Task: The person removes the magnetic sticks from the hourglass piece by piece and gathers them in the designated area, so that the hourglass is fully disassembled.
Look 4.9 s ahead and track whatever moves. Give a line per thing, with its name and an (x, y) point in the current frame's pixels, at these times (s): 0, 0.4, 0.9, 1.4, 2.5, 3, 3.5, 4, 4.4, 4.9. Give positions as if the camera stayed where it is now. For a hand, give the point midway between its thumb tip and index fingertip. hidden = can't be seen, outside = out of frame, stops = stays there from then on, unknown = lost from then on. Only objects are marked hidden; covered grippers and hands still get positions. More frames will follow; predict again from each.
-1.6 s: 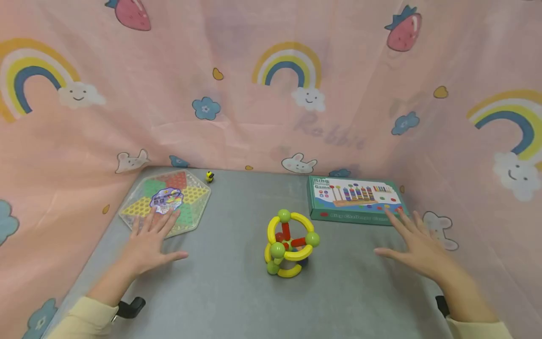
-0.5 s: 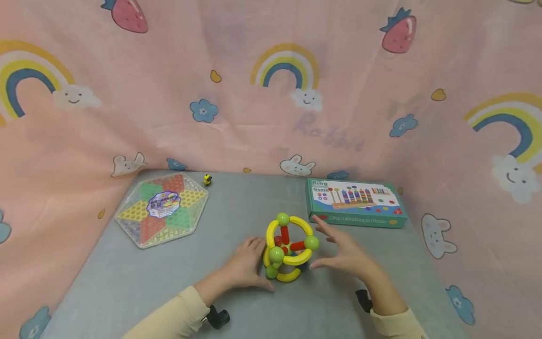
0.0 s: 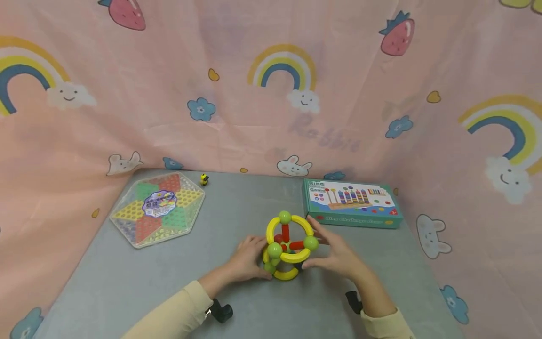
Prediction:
curved yellow magnetic stick: (270, 229) (270, 229) (270, 229) (272, 230) (271, 234) (270, 230) (269, 226) (269, 225) (268, 223) (260, 214)
left hand: (280, 258) (271, 229) (280, 214) (287, 220) (287, 220) (286, 219) (283, 228) (283, 227) (282, 227) (275, 214)

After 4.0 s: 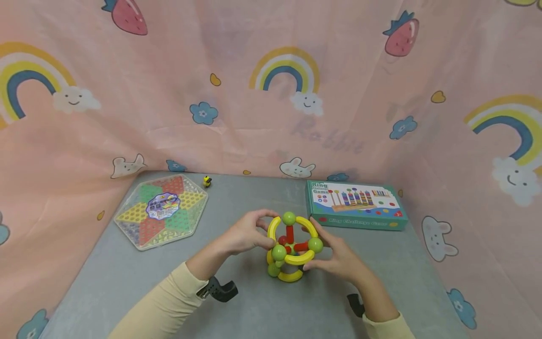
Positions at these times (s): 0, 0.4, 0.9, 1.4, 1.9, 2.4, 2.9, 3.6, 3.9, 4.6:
curved yellow magnetic stick: (272, 228) (271, 226) (263, 217) (252, 210) (236, 211) (224, 216) (220, 216) (218, 220) (218, 221) (213, 232)
left hand: (286, 230) (285, 229) (278, 216) (266, 210) (250, 210) (238, 214) (232, 216) (230, 220) (230, 220) (227, 232)

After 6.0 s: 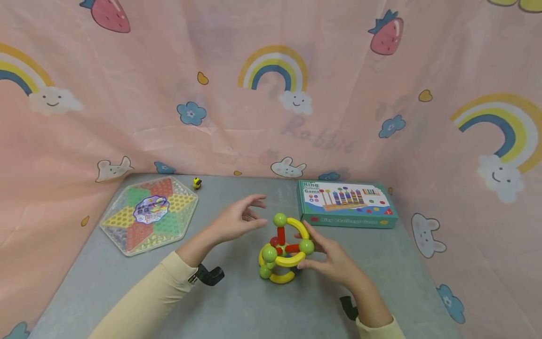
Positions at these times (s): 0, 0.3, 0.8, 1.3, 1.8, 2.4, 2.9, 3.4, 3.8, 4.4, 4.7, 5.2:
green magnetic ball: (280, 219) (280, 219) (280, 220) (280, 220) (278, 219) (277, 217) (257, 198) (229, 191) (218, 193) (212, 206) (210, 210) (210, 212)
left hand: (277, 210) (291, 218) (295, 224) (295, 224) (294, 224) (294, 220) (272, 198) (243, 190) (230, 192) (223, 205) (220, 209) (227, 205)

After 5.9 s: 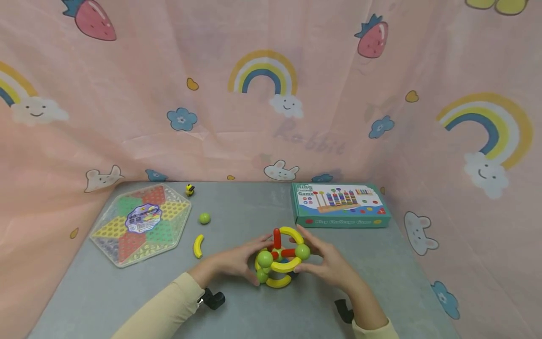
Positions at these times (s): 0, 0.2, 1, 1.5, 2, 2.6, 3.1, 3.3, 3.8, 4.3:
curved yellow magnetic stick: (293, 233) (293, 232) (283, 223) (280, 222) (277, 220) (275, 220) (275, 220) (275, 219) (277, 218) (265, 216)
green magnetic ball: (302, 251) (303, 251) (298, 236) (297, 231) (295, 222) (291, 218) stops
left hand: (276, 261) (277, 261) (277, 260) (279, 260) (279, 261) (273, 260) (273, 218) (281, 220) (287, 220) (277, 206)
right hand: (301, 245) (302, 243) (305, 238) (307, 229) (306, 218) stops

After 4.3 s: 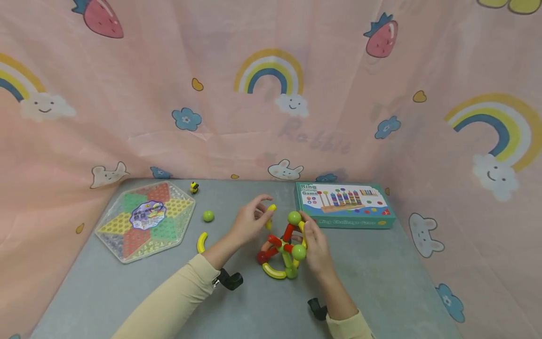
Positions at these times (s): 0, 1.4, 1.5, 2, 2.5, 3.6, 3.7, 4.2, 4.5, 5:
curved yellow magnetic stick: (269, 217) (252, 239) (252, 239) (252, 239) (263, 233) (235, 244) (231, 244) (209, 246) stops
left hand: (281, 206) (236, 223) (237, 225) (257, 229) (266, 234) (247, 240) (243, 240) (222, 242) (221, 243) (247, 240)

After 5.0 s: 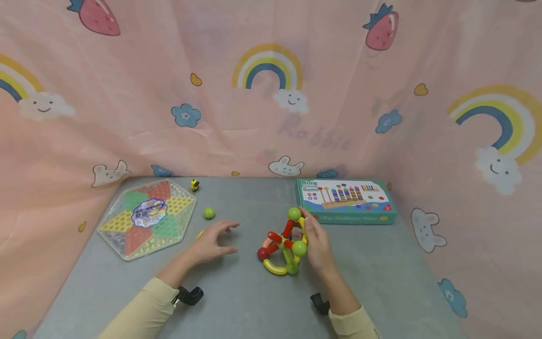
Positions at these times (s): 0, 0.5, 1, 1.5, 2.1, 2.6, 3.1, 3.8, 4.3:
green magnetic ball: (294, 214) (294, 214) (287, 210) (283, 212) (285, 212) (283, 213) (278, 206) (250, 198) (228, 194)
left hand: (247, 237) (277, 254) (281, 258) (278, 255) (296, 212) (298, 215) (292, 204) (262, 199) (241, 195)

